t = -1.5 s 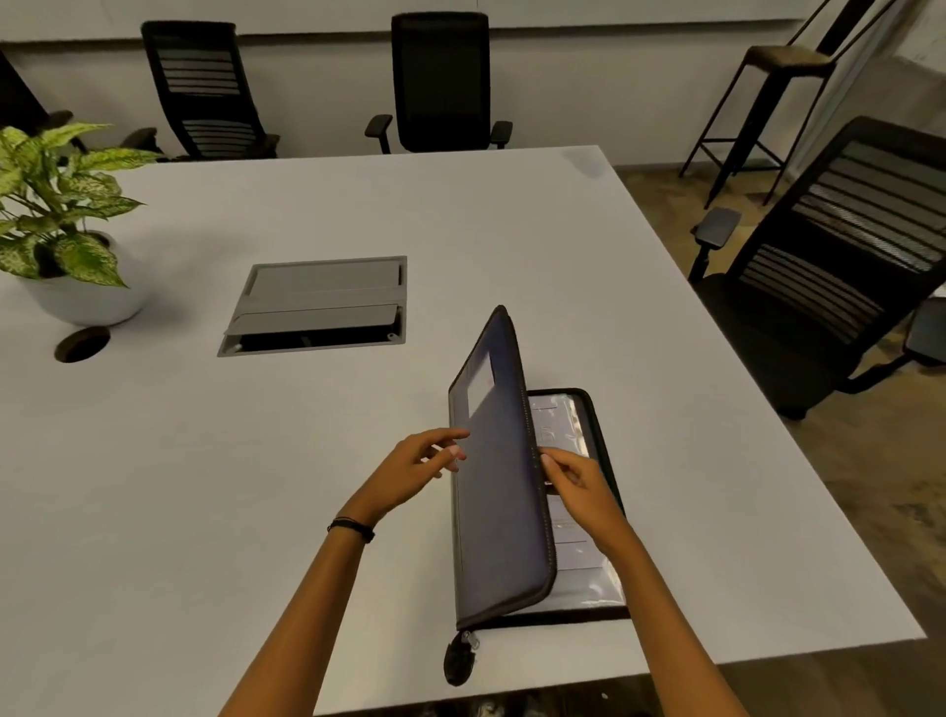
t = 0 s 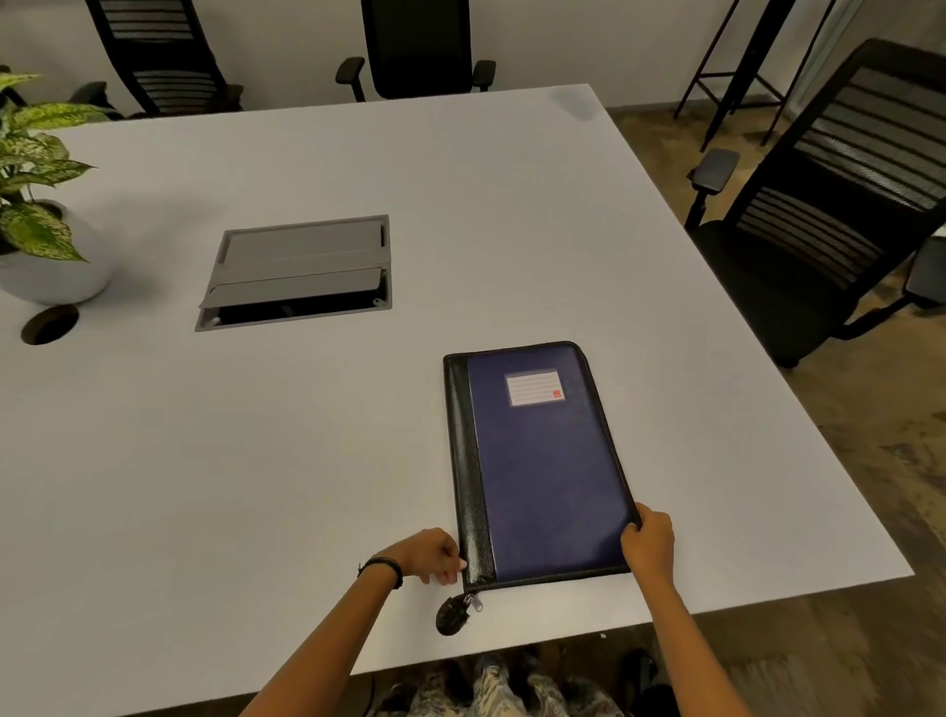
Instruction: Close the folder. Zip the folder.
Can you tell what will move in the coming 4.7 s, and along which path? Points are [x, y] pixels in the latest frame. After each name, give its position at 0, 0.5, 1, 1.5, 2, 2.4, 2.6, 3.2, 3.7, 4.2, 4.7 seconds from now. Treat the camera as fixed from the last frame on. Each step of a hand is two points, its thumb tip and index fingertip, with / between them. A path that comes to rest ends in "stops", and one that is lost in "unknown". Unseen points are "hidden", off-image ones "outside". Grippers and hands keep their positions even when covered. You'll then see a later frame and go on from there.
blue and black zip folder: [538, 463] [535, 460] [523, 454] stops
left hand: [464, 560]/[452, 571] [460, 559]/[448, 567] [452, 573]/[445, 573] [445, 591]/[440, 584] [448, 590]/[443, 584] [448, 588]/[438, 585] [444, 586]/[440, 584] [447, 585]/[441, 584] [457, 584]/[442, 586] [453, 585]/[442, 586] [454, 585]/[438, 593]
right hand: [631, 524]/[627, 512] [624, 519]/[628, 501] [598, 507]/[594, 488] [464, 594]/[473, 597] [451, 588]/[454, 597] [471, 582]/[473, 596] [475, 576]/[474, 592] [476, 651]/[488, 627] [461, 587]/[466, 605] [477, 578]/[486, 598] [510, 580]/[519, 597]

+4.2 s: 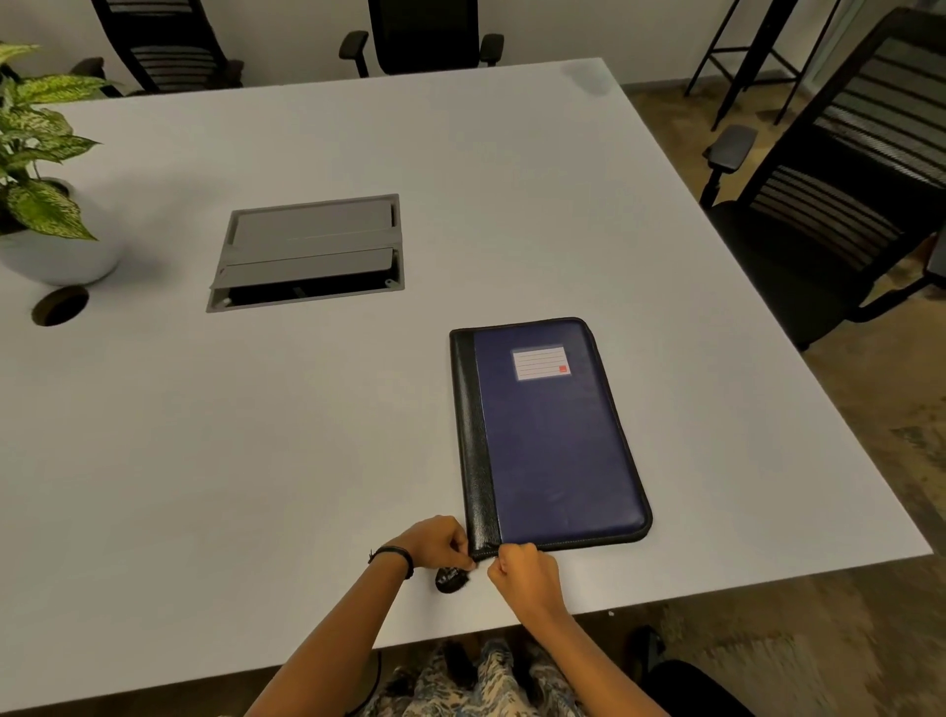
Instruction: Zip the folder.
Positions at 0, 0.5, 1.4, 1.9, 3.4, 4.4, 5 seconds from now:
left hand: [474, 564]/[463, 565] [476, 564]/[460, 571] [507, 474]/[497, 471] [555, 548]/[565, 470] [565, 545]/[570, 471] [613, 505]/[648, 475] [613, 500]/[648, 475]
right hand: [500, 556]/[511, 576] [532, 559]/[543, 576] [588, 556]/[588, 565] [583, 551]/[584, 573] [642, 546]/[643, 567] [660, 530]/[653, 527] [658, 492]/[653, 485]

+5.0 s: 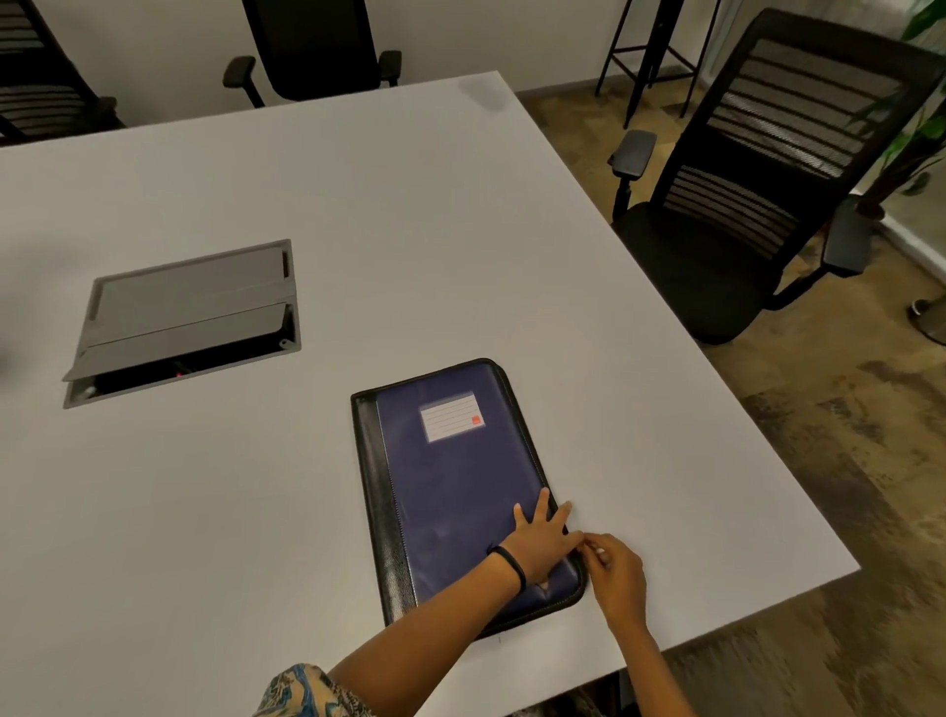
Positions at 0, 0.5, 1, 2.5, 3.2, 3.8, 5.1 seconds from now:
left hand: [537, 568]/[573, 530] [550, 556]/[568, 528] [559, 501]/[558, 511] [460, 402]/[445, 363] [466, 405]/[449, 361] [464, 400]/[451, 360] [463, 393]/[453, 363]
right hand: [585, 549]/[579, 540] [577, 523]/[571, 520] [583, 524]/[573, 526] [569, 521]/[564, 518] [562, 503]/[556, 499] [566, 509]/[560, 502] [546, 460]/[538, 458]

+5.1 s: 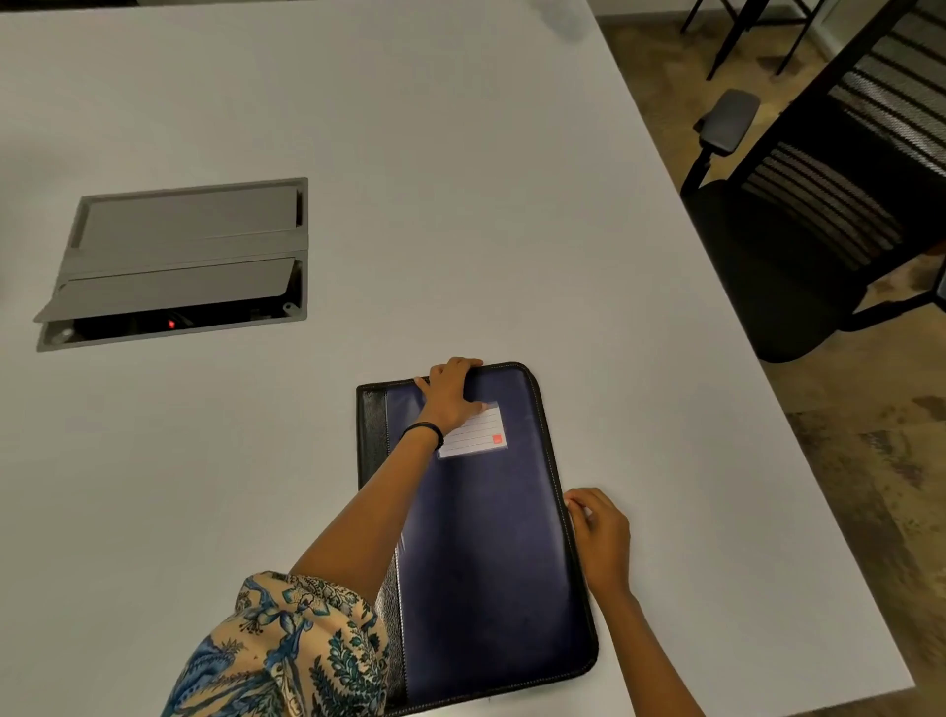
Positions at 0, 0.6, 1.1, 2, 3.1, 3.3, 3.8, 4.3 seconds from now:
blue and black zip folder: [471, 526] [471, 525] [471, 522] [469, 511] stops
left hand: [487, 404]/[479, 365] [485, 403]/[479, 365] [484, 404]/[479, 364] [533, 372]/[516, 366] [515, 354]/[513, 364] [495, 351]/[492, 358] [442, 362]/[441, 370] [387, 368]/[384, 377]
right hand: [571, 502]/[563, 498] [561, 455]/[556, 451] [552, 406]/[546, 407] [536, 361]/[526, 364] [527, 383]/[532, 386] stops

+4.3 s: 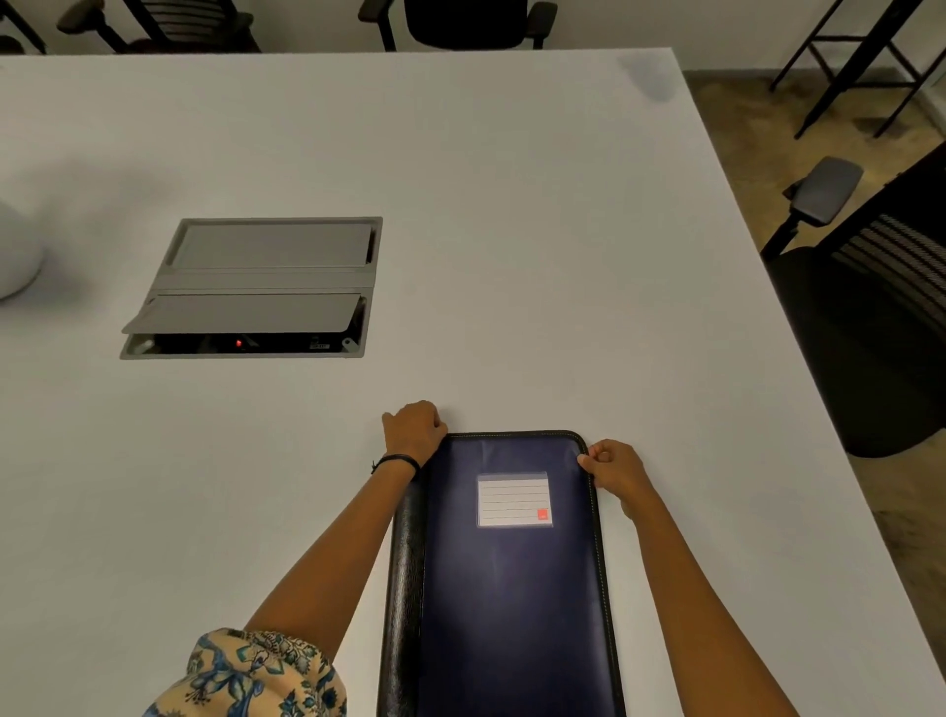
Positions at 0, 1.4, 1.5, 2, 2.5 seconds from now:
blue and black zip folder: [500, 590] [511, 606] [517, 592] [495, 615] [481, 626]
left hand: [435, 418]/[431, 426] [417, 533]/[401, 518] [418, 556]/[402, 560] [392, 623]/[373, 639] [380, 551]/[363, 505]
right hand: [583, 456]/[591, 466] [605, 612]/[613, 592] [608, 611]/[618, 581] [592, 650]/[604, 596] [574, 560]/[592, 506]

